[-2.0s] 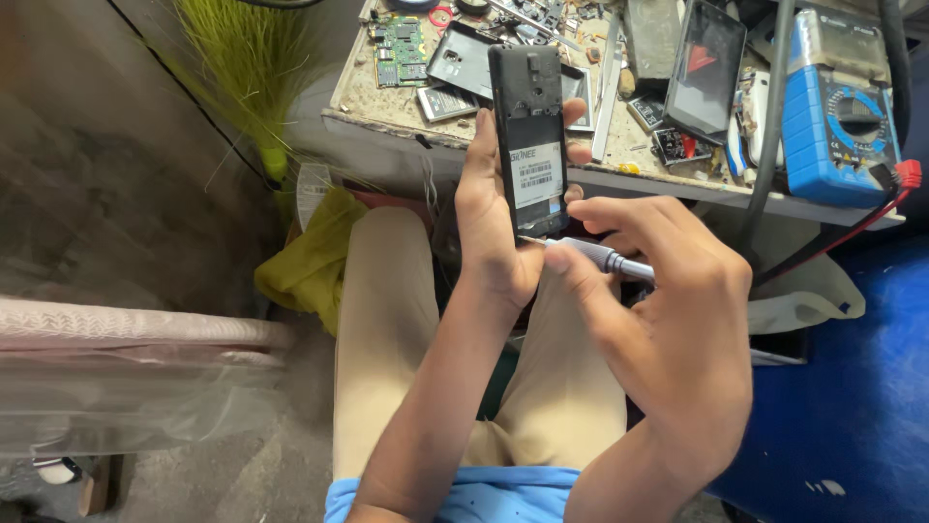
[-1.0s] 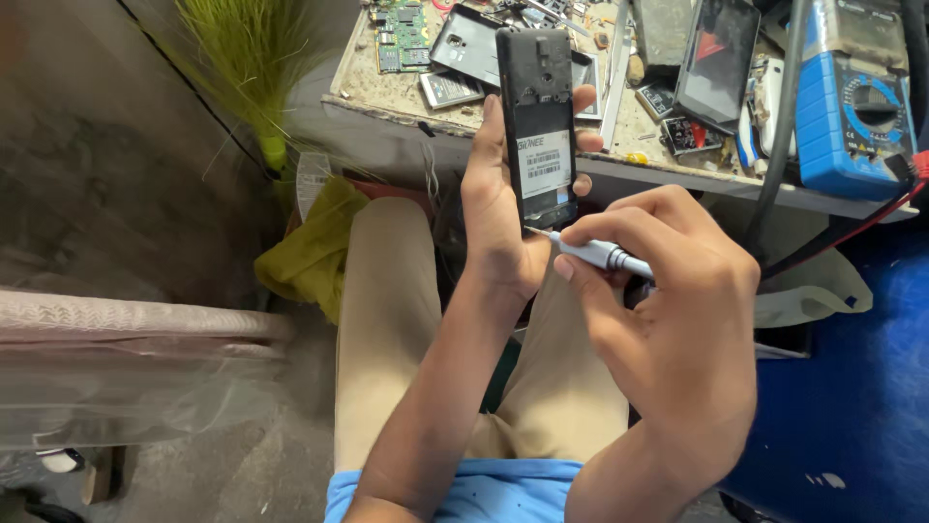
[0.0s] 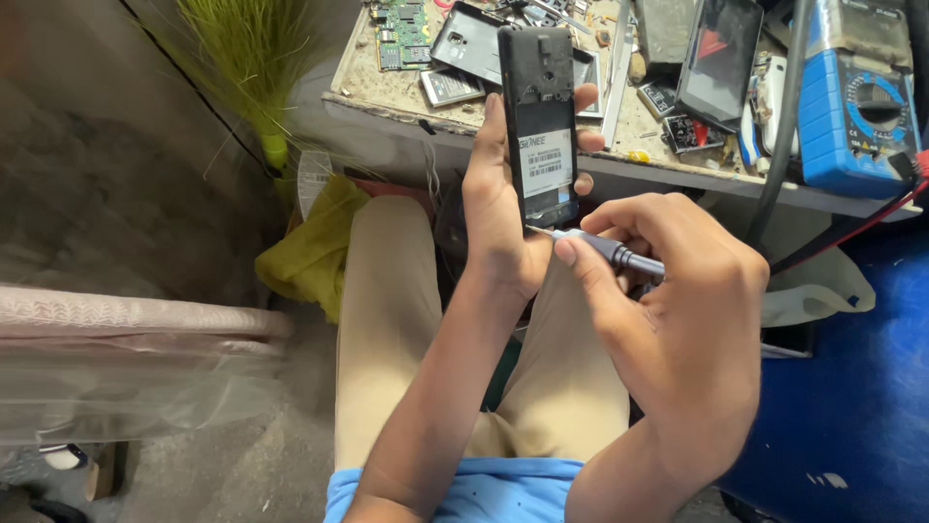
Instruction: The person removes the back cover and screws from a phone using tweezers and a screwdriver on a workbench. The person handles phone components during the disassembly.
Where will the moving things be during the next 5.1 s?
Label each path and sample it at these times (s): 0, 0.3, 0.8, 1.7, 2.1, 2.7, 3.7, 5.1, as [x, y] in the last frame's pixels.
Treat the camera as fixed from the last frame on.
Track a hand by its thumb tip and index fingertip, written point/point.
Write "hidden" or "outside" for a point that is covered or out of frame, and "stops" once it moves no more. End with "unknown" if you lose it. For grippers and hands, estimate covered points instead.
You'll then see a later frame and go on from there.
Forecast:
right hand: [572, 244]/[597, 220] [571, 255]/[584, 220] [577, 223]/[591, 224] [569, 257]/[581, 222] [580, 224]/[596, 222] [569, 248]/[587, 222] [569, 241]/[587, 220] [574, 237]/[596, 221]

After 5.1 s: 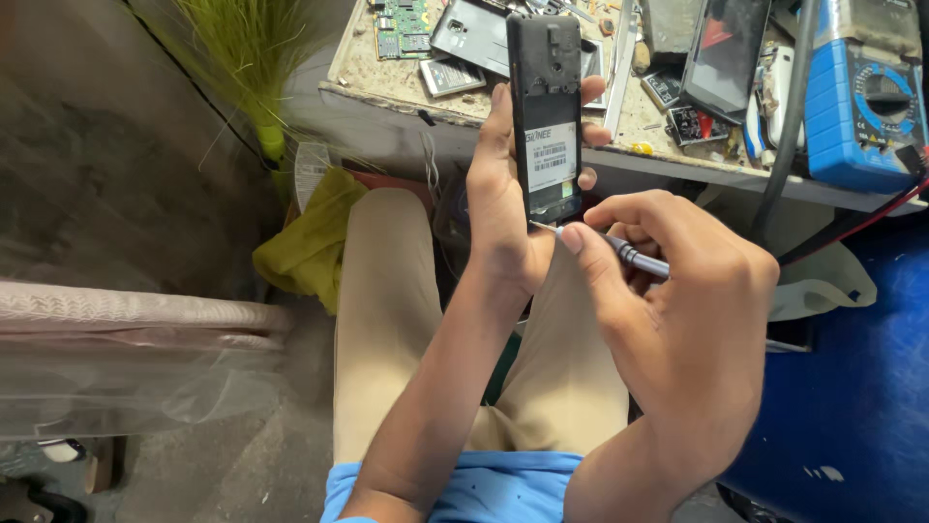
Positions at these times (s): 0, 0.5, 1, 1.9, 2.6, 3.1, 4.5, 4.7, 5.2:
silver precision screwdriver: [611, 247] [601, 248] [613, 251] [617, 255] [633, 254] [616, 248] [587, 253] [594, 246] [608, 248]
left hand: [496, 93]/[557, 69] [500, 92]/[555, 70] [501, 90]/[560, 70] [503, 97]/[560, 82] [495, 94]/[569, 71] [501, 92]/[566, 69] [488, 93]/[571, 68] [490, 92]/[571, 67] [477, 88]/[567, 64]
right hand: [578, 230]/[600, 213] [573, 250]/[589, 213] [579, 225]/[595, 216] [578, 242]/[603, 218] [595, 226]/[621, 223] [584, 243]/[608, 228] [556, 253]/[555, 228] [553, 224]/[569, 202] [569, 223]/[581, 215]

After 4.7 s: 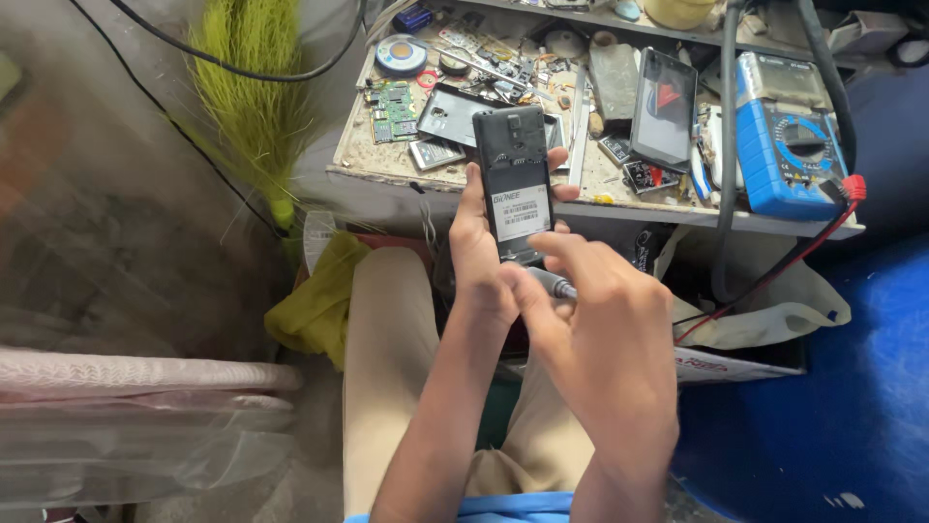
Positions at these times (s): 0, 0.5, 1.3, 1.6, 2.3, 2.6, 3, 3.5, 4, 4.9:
silver precision screwdriver: [555, 285] [568, 286] [564, 279] [563, 277] [562, 288] [558, 284] [562, 285] [550, 284] [564, 285] [573, 290]
left hand: [466, 164]/[530, 139] [454, 163]/[528, 138] [457, 163]/[528, 140] [460, 163]/[531, 142] [463, 163]/[534, 142] [464, 162]/[538, 145] [465, 162]/[536, 142] [468, 163]/[535, 142] [417, 170]/[536, 136] [406, 182]/[541, 138]
right hand: [519, 269]/[532, 250] [534, 268]/[544, 260] [544, 279]/[548, 257] [539, 272]/[554, 249] [542, 294]/[537, 270] [527, 284]/[541, 247] [533, 279]/[544, 269] [530, 293]/[539, 254] [535, 266]/[551, 262] [537, 269]/[557, 260]

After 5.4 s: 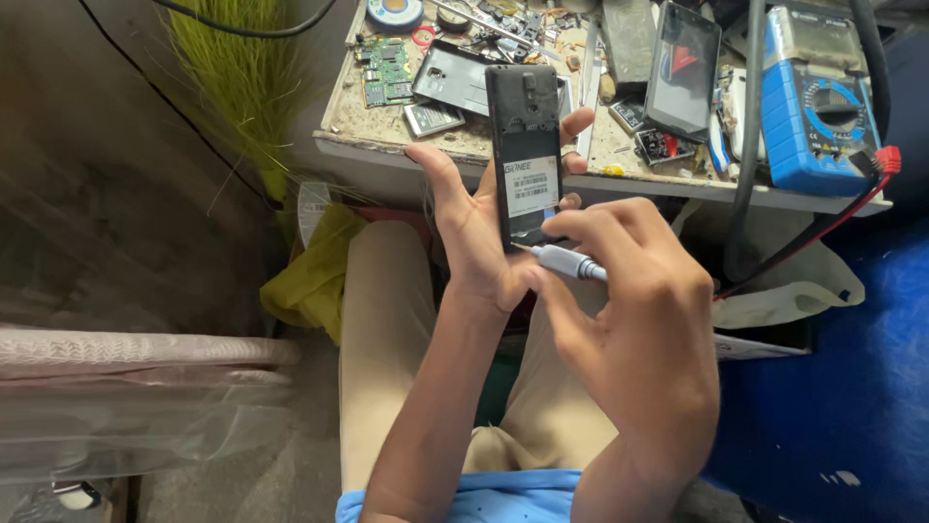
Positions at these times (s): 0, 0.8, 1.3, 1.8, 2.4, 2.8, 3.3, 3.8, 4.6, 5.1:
black phone without back cover: [525, 157] [530, 156] [533, 157] [534, 156] [537, 160] [546, 159] [535, 161] stops
silver precision screwdriver: [572, 263] [579, 268] [573, 266] [576, 265] [593, 270] [599, 271] [599, 272] [604, 275] [598, 268] [591, 272]
left hand: [405, 152]/[550, 105] [416, 145]/[557, 106] [421, 146]/[560, 108] [428, 141]/[562, 104] [432, 141]/[567, 105] [443, 139]/[570, 103] [433, 142]/[559, 106] [437, 141]/[564, 111] stops
right hand: [541, 264]/[554, 224] [548, 234]/[564, 216] [538, 263]/[554, 221] [552, 266]/[563, 238] [564, 269]/[579, 244] [566, 266]/[580, 243] [568, 261]/[580, 242] [564, 261]/[583, 222] [563, 261]/[590, 209] [566, 278]/[575, 244]

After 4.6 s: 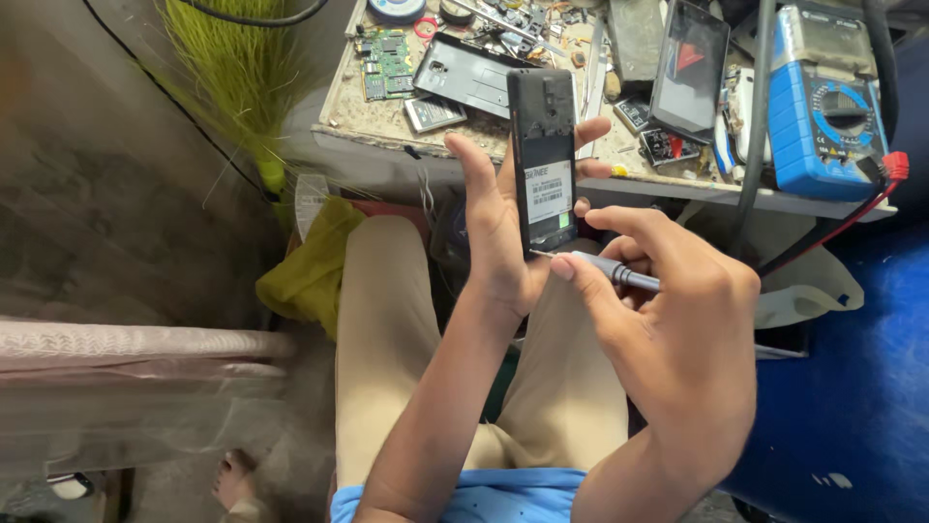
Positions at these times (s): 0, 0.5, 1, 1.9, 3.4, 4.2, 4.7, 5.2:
silver precision screwdriver: [604, 269] [597, 273] [599, 275] [598, 276] [591, 279] [588, 282] [597, 288] [602, 283]
right hand: [568, 261]/[596, 208] [571, 278]/[581, 244] [574, 250]/[592, 242] [570, 277]/[572, 243] [563, 281]/[568, 253] [562, 288]/[573, 258] [569, 263]/[584, 262] [569, 282]/[588, 240]

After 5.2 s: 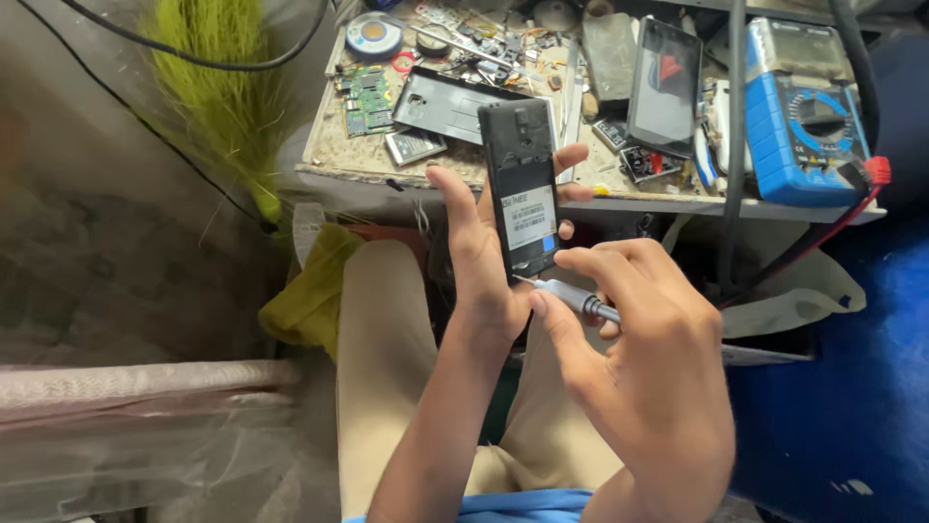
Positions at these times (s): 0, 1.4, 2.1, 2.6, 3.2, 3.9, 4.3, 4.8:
right hand: [544, 300]/[560, 258] [535, 300]/[552, 270] [546, 289]/[564, 271] [547, 281]/[569, 263] [544, 289]/[558, 278] [544, 290]/[558, 273] [552, 283]/[564, 266] [537, 302]/[552, 268]

